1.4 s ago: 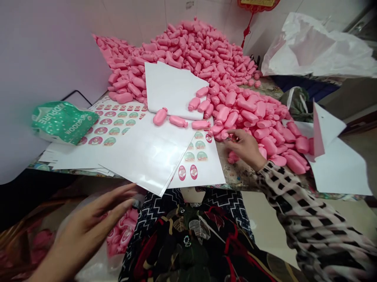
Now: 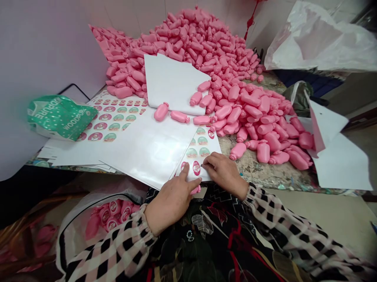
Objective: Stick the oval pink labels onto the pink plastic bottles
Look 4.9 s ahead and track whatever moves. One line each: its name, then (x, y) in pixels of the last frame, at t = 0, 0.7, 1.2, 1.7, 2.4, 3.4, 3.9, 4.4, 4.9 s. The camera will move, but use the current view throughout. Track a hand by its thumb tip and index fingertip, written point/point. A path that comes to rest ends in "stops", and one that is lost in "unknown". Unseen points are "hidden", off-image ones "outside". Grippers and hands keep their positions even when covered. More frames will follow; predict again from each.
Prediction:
pink plastic bottle: (193, 189) (196, 190) (195, 195) (198, 194) (186, 176) (147, 198) (119, 211) (101, 220) hidden
pink plastic bottle: (238, 151) (238, 151) (238, 151) (238, 151) (238, 151) (238, 151) (239, 149) (236, 155) (167, 201)
oval pink label: (196, 168) (195, 168) (196, 165) (201, 164) (188, 177) (146, 206) hidden hidden hidden
left hand: (190, 192)/(201, 180) (189, 192)/(202, 185) (190, 198)/(201, 192) (199, 198)/(207, 186) (180, 161)/(190, 159) (161, 190)/(158, 183) unknown
right hand: (205, 165)/(205, 167) (200, 166)/(203, 169) (203, 165)/(207, 169) (210, 165)/(212, 168) (194, 174)/(202, 176) (226, 163)/(225, 160) (238, 160)/(233, 153) (237, 154)/(240, 149) (176, 184)/(183, 184)

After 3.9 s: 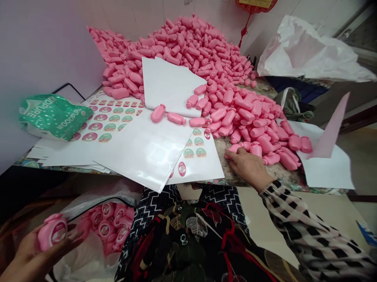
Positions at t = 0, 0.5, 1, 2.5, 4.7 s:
pink plastic bottle: (113, 211) (94, 221) hidden hidden hidden
pink plastic bottle: (233, 150) (230, 156) (162, 198) (181, 194) hidden
right hand: (233, 161)/(228, 154) (231, 154)/(234, 150) (172, 183)/(178, 183) (184, 166)/(189, 171) (192, 167)/(193, 168)

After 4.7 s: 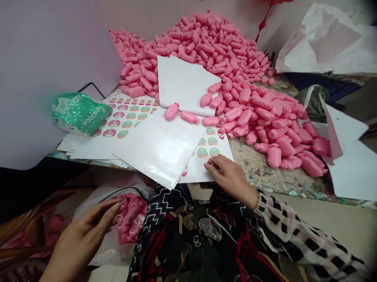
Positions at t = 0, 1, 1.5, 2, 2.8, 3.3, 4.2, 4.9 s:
pink plastic bottle: hidden hidden (230, 125) (218, 133) (181, 194) (183, 194) (186, 192) (170, 182)
oval pink label: (185, 171) (185, 171) (185, 171) (185, 171) (185, 171) (185, 171) (180, 170) (173, 179)
sheet of pink and green labels: (207, 157) (201, 158) stops
blank white backing sheets: (161, 146) (150, 141) (145, 141) stops
right hand: (207, 167)/(207, 168) (212, 173)/(212, 172) (229, 134)/(224, 131) (223, 127)/(221, 124) (193, 165)/(193, 166) (192, 165)/(193, 166) (184, 166)/(190, 171) (178, 176)/(187, 177)

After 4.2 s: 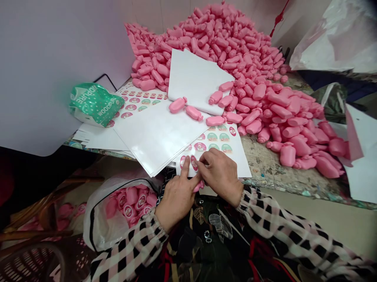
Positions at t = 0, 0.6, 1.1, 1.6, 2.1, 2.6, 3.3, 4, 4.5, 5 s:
pink plastic bottle: (198, 186) (186, 174) (188, 174) (186, 176) hidden hidden hidden hidden hidden hidden
pink plastic bottle: hidden hidden hidden hidden hidden (260, 127) (177, 182) (187, 182) (187, 182) (189, 180)
oval pink label: (194, 163) (191, 171) (190, 175) (186, 178) hidden hidden hidden hidden hidden hidden
left hand: (193, 187)/(204, 169) (175, 156)/(196, 163) (178, 156)/(200, 163) (202, 181)/(198, 171) unknown
right hand: (199, 159)/(204, 165) (197, 167)/(205, 170) (196, 171)/(201, 174) (200, 171)/(205, 170) (229, 150)/(227, 147) (256, 133)/(252, 126) (197, 160)/(194, 160) (193, 159)/(194, 162) stops

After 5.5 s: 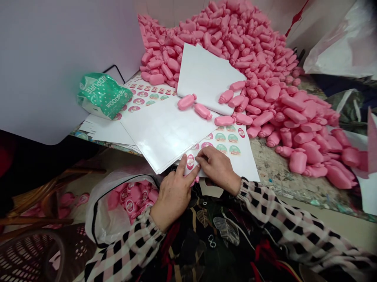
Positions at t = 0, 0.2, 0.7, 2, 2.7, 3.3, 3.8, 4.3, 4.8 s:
pink plastic bottle: (196, 179) (195, 179) (193, 185) (202, 170) (197, 175) hidden hidden hidden hidden
pink plastic bottle: hidden hidden hidden hidden hidden (265, 118) (260, 123) (240, 144) (234, 145)
pink plastic bottle: hidden hidden hidden hidden hidden (260, 112) (260, 112) (260, 112) (250, 116)
oval pink label: (190, 161) (190, 162) (195, 159) (203, 170) (194, 179) hidden hidden hidden hidden
left hand: (189, 182)/(199, 165) (189, 182)/(198, 165) (190, 186)/(198, 171) (195, 150)/(211, 157) (212, 170)/(206, 166) unknown
right hand: (198, 158)/(200, 161) (195, 157)/(200, 161) (205, 159)/(206, 162) (211, 167)/(215, 169) (229, 166)/(231, 168) (270, 130)/(262, 123) (269, 124)/(262, 117) (256, 143)/(247, 133) (250, 124)/(248, 117)

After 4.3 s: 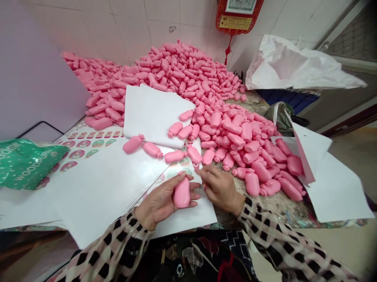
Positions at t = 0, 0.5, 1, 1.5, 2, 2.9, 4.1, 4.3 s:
pink plastic bottle: (182, 193) (176, 194) (193, 178) (195, 179) (195, 179) (196, 180) (176, 190) (174, 192)
pink plastic bottle: (194, 155) (194, 152) (148, 182) stops
oval pink label: (196, 163) (196, 163) (196, 163) (196, 163) (196, 163) (195, 163) (180, 187) (178, 189)
left hand: (186, 173)/(193, 179) (191, 188)/(191, 184) (196, 181)/(200, 169) (198, 183)/(202, 169) (196, 184)/(201, 169) (198, 184)/(199, 173) (162, 165)/(185, 171) (160, 167)/(185, 172)
right hand: (203, 181)/(194, 171) (195, 160)/(195, 151) (206, 158)/(205, 159) (203, 160)/(202, 161) (203, 159)/(202, 160) (198, 160)/(202, 162) (184, 186)/(190, 188) (182, 188)/(188, 190)

